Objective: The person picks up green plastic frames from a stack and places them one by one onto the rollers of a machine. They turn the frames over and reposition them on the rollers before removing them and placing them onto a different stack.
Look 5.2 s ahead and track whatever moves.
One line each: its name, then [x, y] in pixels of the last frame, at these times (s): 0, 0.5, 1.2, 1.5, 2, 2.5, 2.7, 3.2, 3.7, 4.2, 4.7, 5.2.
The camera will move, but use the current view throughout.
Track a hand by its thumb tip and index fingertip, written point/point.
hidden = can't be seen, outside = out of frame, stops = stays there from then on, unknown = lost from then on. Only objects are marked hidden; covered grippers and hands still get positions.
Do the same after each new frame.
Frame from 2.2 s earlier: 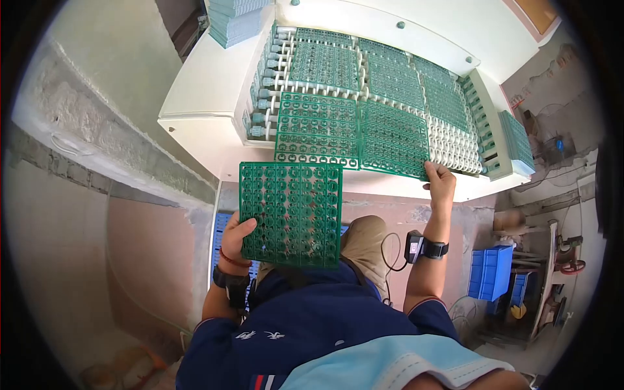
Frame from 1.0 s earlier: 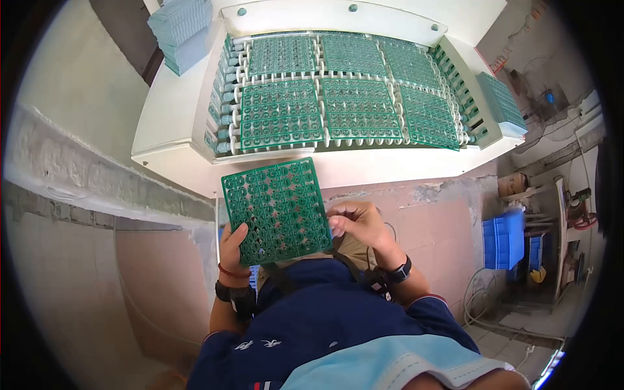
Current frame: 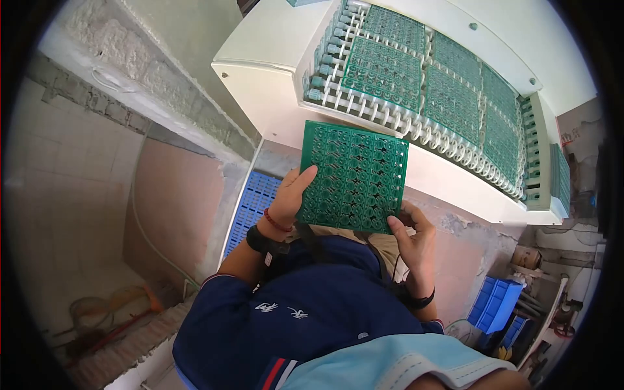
stack of green circuit frames: [351, 177] [357, 182] [351, 178] [336, 175] [335, 185] [335, 188] [339, 188] [347, 192] [340, 191] [338, 188] [348, 194] [343, 192]
green circuit frame: hidden hidden hidden [393, 174] [434, 141] [372, 100] [371, 94] [388, 83] [388, 83] [388, 83] [388, 83] [392, 53]
green circuit frame: hidden hidden hidden [397, 175] [438, 141] [389, 105] [436, 123] [469, 115] stops
green circuit frame: hidden hidden hidden hidden hidden hidden hidden hidden [403, 83] [503, 146] [506, 138] [500, 96]
left hand: [312, 167]/[330, 166] [314, 169]/[331, 168] [312, 173]/[326, 166] [310, 172]/[322, 165] [291, 175]/[303, 163] [295, 179]/[308, 168] [298, 179]/[311, 167] [308, 182]/[321, 172] [300, 185]/[314, 174] [300, 184]/[314, 175] [311, 187]/[325, 176] [304, 184]/[318, 175]
right hand: [391, 220]/[398, 204] [399, 219]/[404, 214] [401, 211]/[400, 208] [432, 206]/[429, 205] [462, 182]/[461, 181] [432, 134]/[429, 137] [469, 153]/[465, 155] [414, 151]/[429, 132] [428, 135]/[422, 118] [517, 181]/[518, 171] [491, 159]/[502, 151] [406, 101]/[407, 81]

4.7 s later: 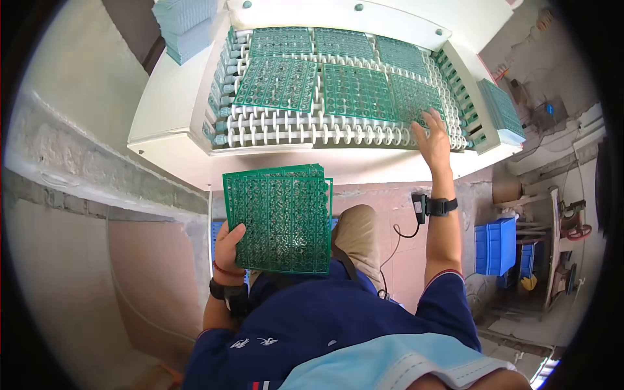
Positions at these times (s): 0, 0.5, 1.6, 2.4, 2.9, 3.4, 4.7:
stack of green circuit frames: [278, 219] [271, 219] [270, 209] [266, 214] [267, 211] [270, 199] [261, 199]
green circuit frame: [277, 83] [264, 78] [236, 69] stops
green circuit frame: [416, 100] [359, 60] stops
green circuit frame: hidden hidden [283, 210] [295, 127] [286, 49] stops
left hand: [241, 225]/[251, 211] [234, 225]/[245, 212] [228, 212]/[244, 204] [226, 214]/[244, 208] [227, 214]/[245, 207] [233, 208]/[248, 198] [227, 208]/[242, 199]
right hand: [414, 126]/[424, 113] [302, 112]/[297, 92] [323, 207]/[321, 209] [337, 127]/[333, 131] [342, 153]/[340, 153] [318, 217]/[323, 203] [428, 100]/[432, 102]

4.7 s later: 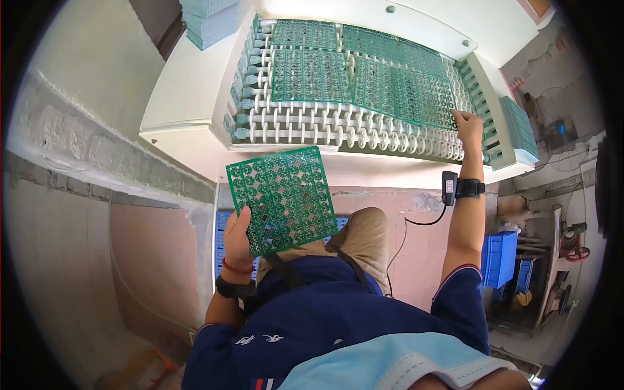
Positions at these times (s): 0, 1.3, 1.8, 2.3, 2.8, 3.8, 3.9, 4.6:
stack of green circuit frames: [282, 200] [290, 208] [295, 200] [320, 193] [329, 177] hidden hidden hidden
green circuit frame: [386, 88] [387, 55] stops
green circuit frame: [426, 100] [442, 66] stops
green circuit frame: hidden hidden hidden hidden [328, 179] [315, 95] [323, 93] [323, 63]
green circuit frame: hidden hidden hidden hidden [334, 176] [394, 110] [400, 109] [404, 87]
left hand: [245, 207]/[262, 198] [248, 215]/[267, 206] [241, 202]/[267, 192] [275, 191]/[296, 185] [283, 170]/[299, 168] [317, 138]/[311, 103] [313, 136]/[312, 99] [310, 132]/[302, 101]
right hand: [452, 112]/[455, 113] [396, 115]/[406, 99] [376, 174]/[378, 157] [370, 208]/[363, 209] [376, 206]/[377, 191] [396, 145]/[406, 126] [413, 140]/[426, 124] [540, 152]/[538, 160]

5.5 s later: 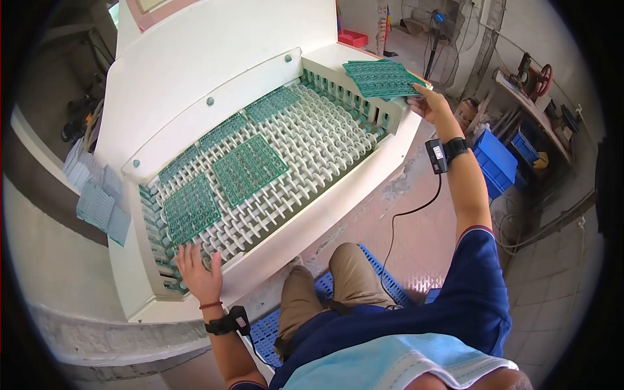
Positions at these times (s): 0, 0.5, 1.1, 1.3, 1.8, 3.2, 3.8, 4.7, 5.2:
stack of green circuit frames: [384, 79] [388, 87] [361, 194] [311, 269] [262, 272] [237, 283] [246, 296] [248, 290] [250, 290]
green circuit frame: hidden hidden hidden hidden hidden [219, 283] [169, 245] stops
green circuit frame: hidden hidden hidden hidden hidden hidden hidden [239, 191] [201, 211]
green circuit frame: hidden hidden hidden hidden hidden hidden hidden [270, 165] [243, 181]
left hand: [214, 255]/[197, 247] [216, 254]/[197, 249] [209, 271]/[234, 247] [228, 279]/[271, 266] [238, 304]/[237, 280] [222, 316]/[217, 299] [215, 321]/[224, 307] [225, 315]/[226, 300] [225, 316]/[226, 300]
right hand: [414, 85]/[414, 92] [425, 93]/[417, 98] [404, 165]/[383, 165] [338, 227]/[322, 224] [314, 262]/[314, 259] [261, 246]/[271, 249] [247, 241]/[258, 244] [310, 131]/[317, 133] [294, 181]/[297, 181]

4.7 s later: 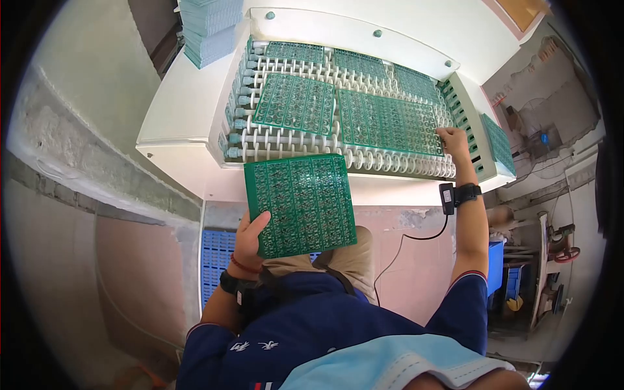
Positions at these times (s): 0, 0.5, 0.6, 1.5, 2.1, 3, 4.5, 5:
stack of green circuit frames: [300, 205] [305, 208] [306, 208] [297, 241] [301, 231] [295, 233] [300, 226] [303, 224]
green circuit frame: [409, 126] [424, 124] stops
green circuit frame: hidden hidden hidden [288, 155] [289, 145] [290, 123] [294, 88] [294, 88]
green circuit frame: hidden hidden hidden [298, 153] [377, 154] [372, 120] stops
green circuit frame: hidden hidden hidden hidden hidden hidden [411, 141] [420, 118]
left hand: [264, 214]/[275, 200] [269, 216]/[280, 201] [270, 217]/[282, 200] [256, 233]/[275, 225] [261, 227]/[278, 219] [260, 233]/[272, 223] [250, 226]/[271, 217] [256, 222]/[280, 214]
right hand: [437, 128]/[438, 134] [416, 153]/[412, 154] [377, 190]/[371, 184] [345, 156]/[344, 161] [410, 171]/[413, 168] [317, 161]/[323, 142] [440, 154]/[436, 153] [433, 147]/[435, 145]

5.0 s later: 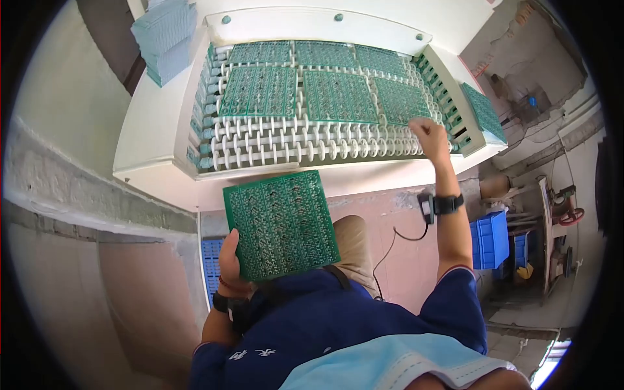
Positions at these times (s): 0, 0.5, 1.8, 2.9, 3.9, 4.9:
stack of green circuit frames: [281, 225] [275, 224] [260, 228] [276, 228] [273, 229] [280, 231]
green circuit frame: hidden hidden [225, 165] [249, 114] stops
green circuit frame: hidden hidden [235, 161] [324, 114] stops
green circuit frame: hidden hidden [252, 153] [410, 124] [386, 112] [386, 112]
left hand: [234, 229]/[256, 218] [238, 233]/[247, 219] [227, 238]/[234, 223] [245, 239]/[254, 227] [227, 233]/[250, 222] [240, 237]/[251, 226]
right hand: [411, 124]/[414, 123] [329, 227]/[333, 226] [315, 138]/[312, 142] [431, 131]/[436, 127] [334, 208]/[336, 195] [332, 230]/[332, 229]

